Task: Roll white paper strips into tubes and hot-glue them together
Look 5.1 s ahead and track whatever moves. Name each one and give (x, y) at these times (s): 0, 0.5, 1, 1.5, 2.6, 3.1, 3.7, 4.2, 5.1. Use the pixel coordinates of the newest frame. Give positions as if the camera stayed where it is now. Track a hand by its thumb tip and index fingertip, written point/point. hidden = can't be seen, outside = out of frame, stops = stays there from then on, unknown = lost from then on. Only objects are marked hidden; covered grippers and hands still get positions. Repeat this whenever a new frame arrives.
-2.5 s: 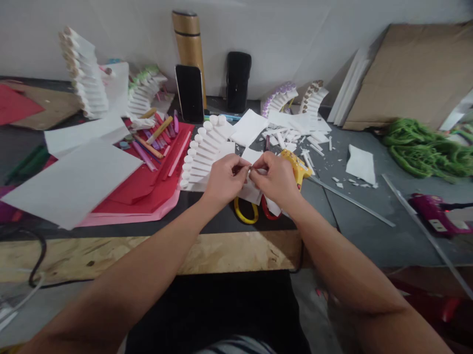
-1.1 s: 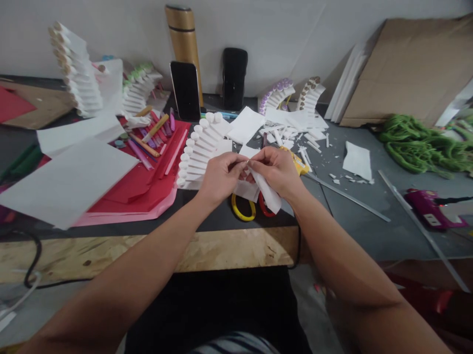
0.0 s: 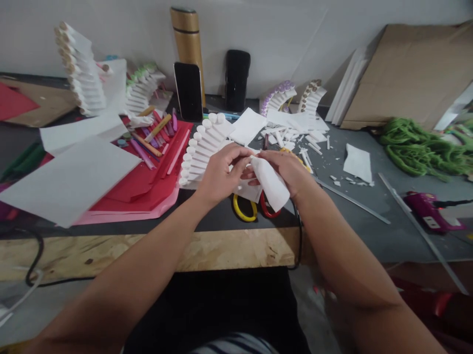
small white paper piece: (270, 184) (274, 184) (264, 181) (255, 184) (258, 187) (256, 190) (258, 184) (254, 183) (251, 166)
right hand: (258, 152)/(255, 159) (256, 154)/(251, 159) (251, 162)/(252, 160) (245, 160)/(252, 164) (254, 160)/(259, 167) (256, 158)/(259, 167) (255, 153)/(259, 162) (252, 156)/(249, 168) (252, 162)/(259, 170)

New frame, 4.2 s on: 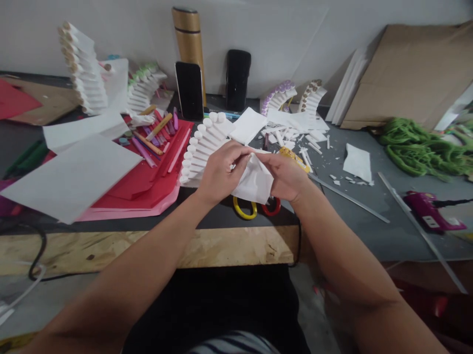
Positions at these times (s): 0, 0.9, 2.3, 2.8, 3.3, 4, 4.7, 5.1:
small white paper piece: (253, 181) (250, 164) (251, 162) (249, 160) (254, 161) (253, 164) (253, 158) (255, 162)
right hand: (252, 154)/(248, 166) (251, 160)/(259, 168) (249, 157)/(252, 168) (249, 157)/(254, 165) (252, 161)/(256, 164) (250, 160)/(258, 165) (246, 159)/(254, 161) (254, 163)/(258, 168)

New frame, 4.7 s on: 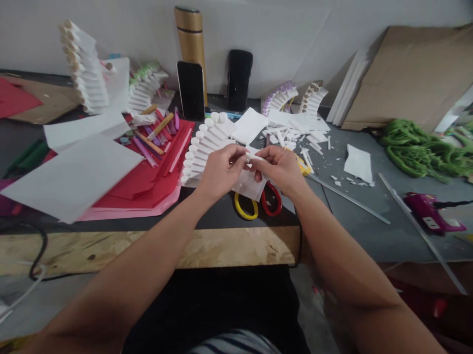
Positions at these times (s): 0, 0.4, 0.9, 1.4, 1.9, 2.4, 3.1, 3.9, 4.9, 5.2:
small white paper piece: (254, 158) (257, 163) (260, 161) (262, 160) (261, 160) (252, 160) (259, 167) (252, 160) (261, 166) (254, 163)
left hand: (247, 158)/(250, 157) (249, 160)/(251, 159) (250, 158)/(252, 157) (256, 161)/(253, 161) (253, 160)/(254, 159) (249, 160)/(250, 160) (244, 159)/(251, 159) (251, 159)/(253, 162) (258, 160)/(255, 159) (257, 162)/(250, 159)
right hand: (247, 160)/(255, 162) (256, 164)/(259, 169) (253, 160)/(255, 164) (254, 161)/(256, 166) (251, 159)/(257, 162) (254, 165)/(255, 167) (252, 155)/(256, 170) (253, 161)/(256, 166) (257, 155)/(258, 164) (253, 161)/(260, 164)

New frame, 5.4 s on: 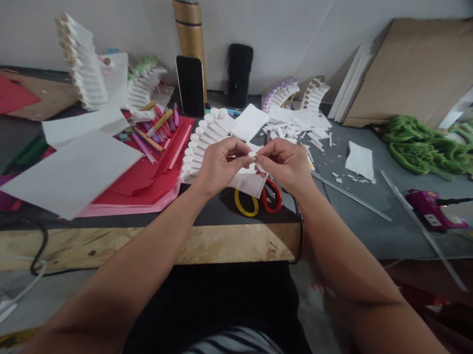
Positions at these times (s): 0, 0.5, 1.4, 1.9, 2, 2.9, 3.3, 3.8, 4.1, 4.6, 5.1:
small white paper piece: (255, 159) (266, 163) (267, 166) (265, 163) (264, 162) (258, 157) (257, 160) (252, 160) (254, 157) (255, 153) (266, 162)
left hand: (261, 160)/(250, 158) (257, 158)/(255, 156) (261, 161)/(256, 158) (258, 159)/(253, 156) (257, 159)/(253, 156) (256, 156)/(251, 154) (257, 160)/(253, 158) (251, 162)/(251, 166) (251, 158)/(260, 156) (250, 157)/(255, 155) (252, 157)/(256, 153)
right hand: (256, 158)/(260, 162) (265, 138)/(261, 156) (261, 166)/(263, 158) (264, 139)/(272, 154) (265, 141)/(272, 152) (251, 159)/(256, 165) (259, 164)/(256, 167) (250, 161)/(256, 168) (254, 157)/(257, 162) (252, 155)/(257, 157) (269, 132)/(258, 153)

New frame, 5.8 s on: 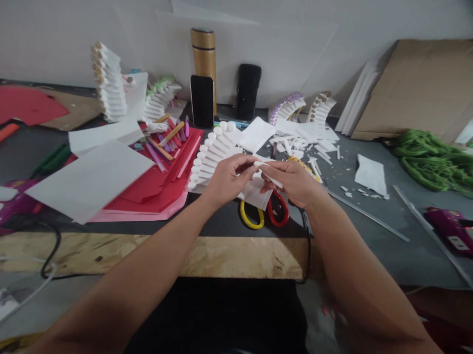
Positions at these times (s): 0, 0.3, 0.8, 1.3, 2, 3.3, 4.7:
small white paper piece: (269, 176) (266, 172) (262, 168) (271, 175) (259, 165) (258, 172) (260, 166)
right hand: (260, 166)/(260, 178) (257, 168)/(252, 161) (263, 170)/(251, 164) (265, 160)/(258, 169) (258, 167)/(264, 176) (258, 173)/(258, 182) (262, 171)/(264, 175)

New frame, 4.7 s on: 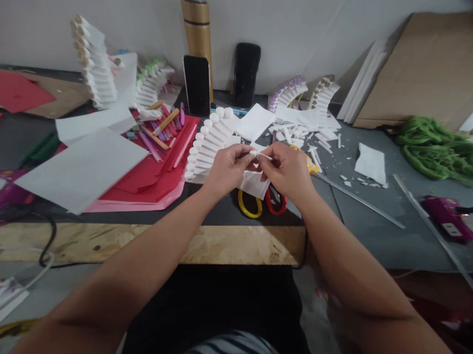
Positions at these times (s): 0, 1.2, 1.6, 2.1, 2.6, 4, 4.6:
right hand: (260, 159)/(261, 164) (263, 147)/(259, 162) (262, 151)/(259, 160) (257, 155)/(262, 173) (262, 158)/(255, 166) (265, 139)/(262, 156) (259, 157)/(262, 161)

